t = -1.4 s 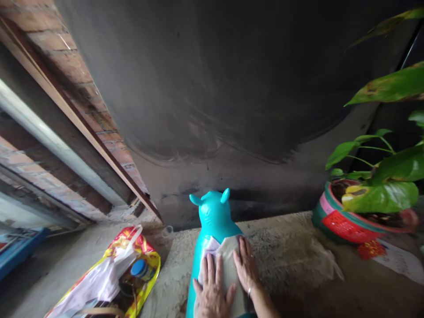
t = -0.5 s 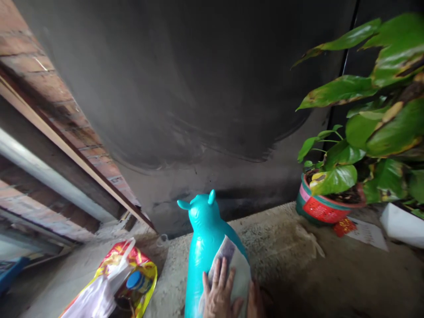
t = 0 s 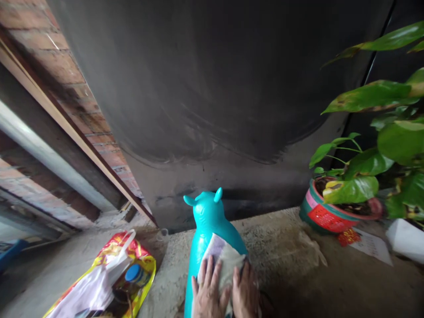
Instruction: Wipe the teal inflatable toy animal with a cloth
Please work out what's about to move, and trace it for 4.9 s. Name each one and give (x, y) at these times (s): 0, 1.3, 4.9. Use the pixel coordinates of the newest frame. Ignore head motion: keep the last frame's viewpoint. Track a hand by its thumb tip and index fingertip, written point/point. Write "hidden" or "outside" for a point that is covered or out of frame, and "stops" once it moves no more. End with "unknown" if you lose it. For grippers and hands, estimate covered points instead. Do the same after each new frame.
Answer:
white and purple striped cloth: (225, 265) (216, 264) (210, 275)
left hand: (221, 287)/(220, 263) (203, 280)/(197, 266) (198, 289)/(194, 281)
right hand: (234, 270)/(241, 258) (214, 263)/(217, 246) (209, 289)/(205, 272)

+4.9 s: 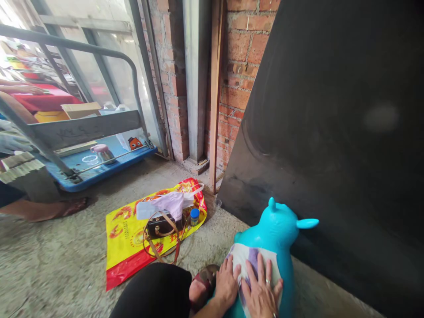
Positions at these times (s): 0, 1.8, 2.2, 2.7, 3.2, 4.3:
white and purple striped cloth: (250, 269) (246, 289) (247, 280) (254, 293) (262, 275) (267, 284)
right hand: (247, 279)/(247, 262) (244, 305)/(240, 278) (252, 300)/(248, 276) (256, 307)/(259, 281) (265, 285)/(267, 265) (278, 309)/(283, 287)

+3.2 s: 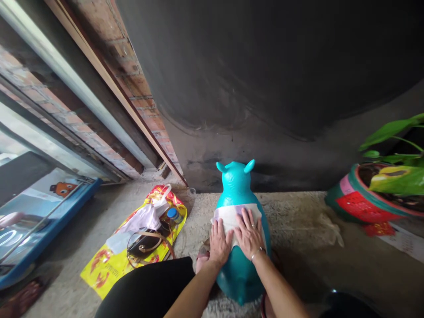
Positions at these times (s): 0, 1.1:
left hand: (230, 231)/(220, 220) (241, 233)/(237, 216)
right hand: (239, 228)/(236, 215) (255, 236)/(255, 220)

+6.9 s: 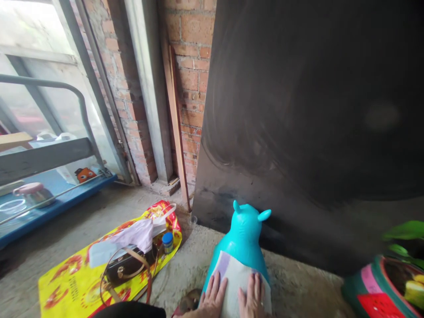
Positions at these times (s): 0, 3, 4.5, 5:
white and purple striped cloth: (236, 281) (232, 284) (231, 287) (234, 269)
left hand: (230, 312)/(225, 280) (222, 296)/(214, 278) (252, 248)/(243, 237) (236, 273)/(230, 262)
right hand: (242, 287)/(249, 274) (227, 302)/(222, 286) unknown

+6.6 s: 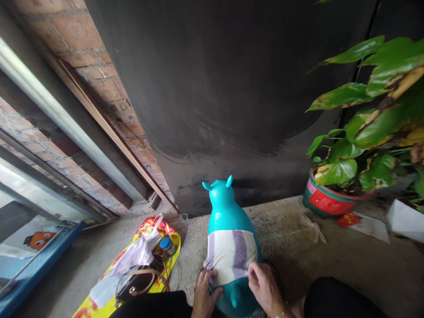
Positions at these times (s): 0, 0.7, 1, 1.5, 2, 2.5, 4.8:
white and purple striped cloth: (231, 255) (229, 254) (228, 258) (229, 243) (226, 231) (233, 243) (229, 240)
left hand: (221, 288)/(219, 277) (211, 271)/(211, 274) (199, 248)/(199, 250) (220, 250)/(215, 241) (219, 234)/(213, 227) (225, 249)/(221, 238) (218, 247)/(214, 238)
right hand: (253, 273)/(251, 277) (251, 260)/(250, 267) (252, 237)/(251, 241) (234, 238)/(236, 226) (229, 223)/(230, 212) (243, 239)/(247, 230) (232, 239)/(236, 226)

